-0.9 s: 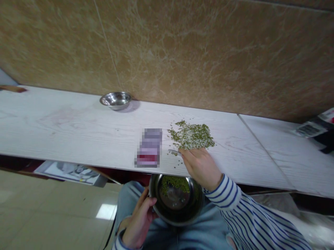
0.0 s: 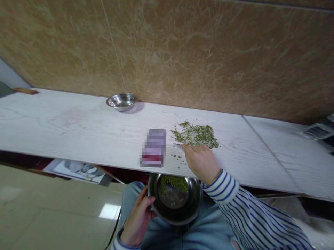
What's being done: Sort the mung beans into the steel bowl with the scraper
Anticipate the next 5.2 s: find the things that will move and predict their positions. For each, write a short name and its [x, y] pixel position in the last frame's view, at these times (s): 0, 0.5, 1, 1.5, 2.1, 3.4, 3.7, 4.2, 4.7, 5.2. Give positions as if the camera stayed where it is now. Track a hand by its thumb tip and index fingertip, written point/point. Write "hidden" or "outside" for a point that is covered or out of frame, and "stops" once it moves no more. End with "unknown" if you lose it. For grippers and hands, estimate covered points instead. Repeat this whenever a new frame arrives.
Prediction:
large steel bowl: [175, 198] [173, 198] [177, 199] [184, 201] [185, 204] [198, 204] stops
thin metal scraper: [179, 145] [173, 152] [173, 158] [182, 161] [184, 179] [212, 160] [213, 160] [210, 159] [207, 160] [207, 157]
left hand: [153, 195]/[154, 182] [152, 195]/[152, 182] [154, 196]/[156, 183] [161, 196]/[162, 184] [163, 200]/[164, 187] [175, 196]/[173, 182] stops
right hand: [187, 152]/[184, 148] [184, 153]/[177, 152] [186, 162]/[180, 161] [194, 165]/[186, 163] [196, 185]/[189, 180] [225, 166]/[217, 161] [226, 166]/[218, 161] [223, 166]/[215, 161] [220, 167]/[213, 161] [219, 165]/[212, 159]

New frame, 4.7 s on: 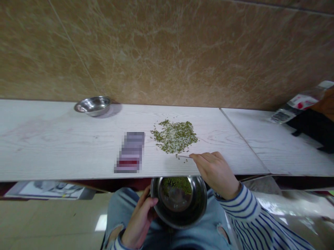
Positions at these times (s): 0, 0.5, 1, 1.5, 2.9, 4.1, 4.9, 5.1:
large steel bowl: [178, 201] [178, 201] [176, 201] [174, 201] [171, 200] [163, 200] [170, 202] [172, 201]
thin metal scraper: [184, 156] [184, 154] [179, 154] [175, 151] [168, 151] [159, 161] [166, 161] [165, 169]
left hand: [155, 197]/[155, 182] [153, 197]/[154, 184] [152, 197]/[153, 185] [150, 197]/[151, 185] [148, 197]/[149, 185] [139, 197]/[142, 184] [144, 198]/[147, 186] [148, 197]/[150, 186]
right hand: [196, 161]/[190, 156] [195, 159]/[189, 154] [190, 159]/[183, 155] [185, 157]/[179, 153] [178, 156]/[172, 150] [170, 162]/[164, 161] [179, 163]/[172, 161] [179, 172]/[171, 171]

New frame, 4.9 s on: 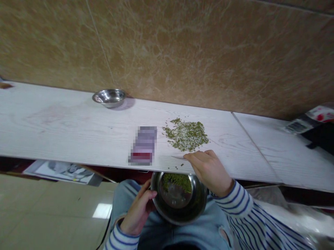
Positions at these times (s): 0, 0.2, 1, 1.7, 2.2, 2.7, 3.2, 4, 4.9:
large steel bowl: [179, 197] [182, 197] [189, 199] [178, 197] [184, 199] [192, 199] [191, 200] [189, 199] [188, 198]
thin metal scraper: [178, 158] [178, 165] [185, 167] [176, 174] [206, 155] [207, 151] [205, 153] [202, 153] [199, 155]
left hand: [155, 190]/[157, 180] [158, 190]/[160, 180] [169, 193]/[171, 182] [156, 191]/[158, 180] [162, 192]/[163, 182] [169, 192]/[170, 181] [168, 192]/[169, 178] [166, 191]/[167, 178] [165, 190]/[166, 179]
right hand: [192, 161]/[185, 158] [192, 170]/[184, 168] [196, 177]/[189, 166] [190, 180]/[181, 176] [217, 164]/[211, 157] [219, 159]/[213, 153] [217, 160]/[210, 155] [213, 158]/[206, 153] [211, 161]/[204, 156]

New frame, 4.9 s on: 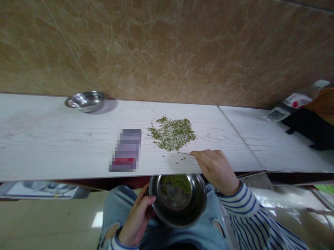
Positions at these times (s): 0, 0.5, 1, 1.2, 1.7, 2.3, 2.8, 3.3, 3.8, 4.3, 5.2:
thin metal scraper: [185, 153] [173, 154] [170, 168] [172, 176] [181, 165] [174, 142] [180, 137] [184, 142] [186, 147] [191, 151] [192, 153]
left hand: [153, 195]/[154, 182] [153, 195]/[155, 182] [155, 194]/[157, 182] [157, 193]/[159, 182] [159, 193]/[161, 182] [155, 192]/[156, 179] [156, 193]/[156, 178] [156, 193]/[156, 177] [156, 193]/[157, 179] [156, 192]/[159, 184] [159, 197]/[160, 188]
right hand: [197, 159]/[190, 154] [184, 159]/[177, 154] [184, 169]/[175, 168] [187, 177]/[178, 175] [194, 169]/[185, 163] [183, 145]/[178, 142] [189, 140]/[183, 137] [194, 147]/[188, 143] [196, 153]/[189, 148] [203, 157]/[196, 151] [204, 160]/[197, 154]

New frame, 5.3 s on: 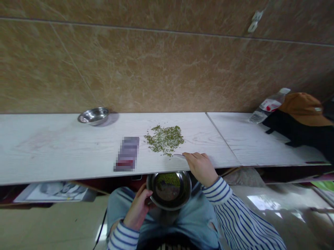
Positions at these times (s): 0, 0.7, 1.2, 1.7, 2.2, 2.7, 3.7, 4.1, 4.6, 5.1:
thin metal scraper: [178, 155] [176, 157] [175, 154] [174, 155] [175, 157] [170, 153] [175, 152] [175, 155] [174, 157] [172, 157]
left hand: [152, 191]/[154, 184] [153, 186]/[155, 178] [151, 186]/[152, 179] [151, 187]/[152, 179] [152, 186]/[153, 179] [151, 187]/[152, 179] stops
right hand: [188, 159]/[183, 155] [185, 162]/[180, 158] [183, 157]/[179, 154] [183, 158]/[179, 155] [185, 160]/[179, 157] [179, 156]/[173, 153] [185, 156]/[179, 153] [185, 158]/[179, 155] [184, 159]/[179, 156] [182, 160]/[176, 156]

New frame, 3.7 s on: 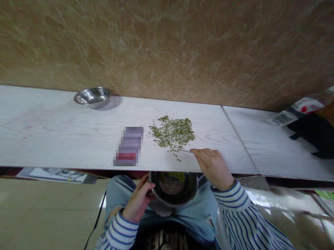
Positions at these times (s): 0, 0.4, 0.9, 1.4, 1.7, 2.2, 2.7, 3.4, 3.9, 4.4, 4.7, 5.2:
thin metal scraper: [186, 151] [185, 154] [184, 156] [182, 156] [183, 155] [179, 155] [177, 162] [172, 159] [173, 172] [182, 161] [173, 151] [170, 142]
left hand: [154, 184]/[155, 175] [153, 184]/[155, 175] [153, 184]/[155, 175] [152, 185]/[153, 176] [152, 185]/[153, 176] [150, 185]/[152, 176] [151, 184]/[153, 176] [154, 185]/[155, 177] [156, 185]/[157, 177] [152, 189]/[153, 180] [150, 190]/[152, 181] [149, 186]/[151, 178]
right hand: [197, 157]/[190, 152] [198, 159]/[190, 154] [196, 161]/[189, 156] [193, 161]/[187, 156] [194, 159]/[187, 155] [190, 159]/[183, 155] [189, 165]/[182, 162] [184, 165]/[177, 160] [185, 176]/[177, 172] [193, 168]/[187, 162] [182, 156]/[177, 152] [176, 146]/[173, 142]

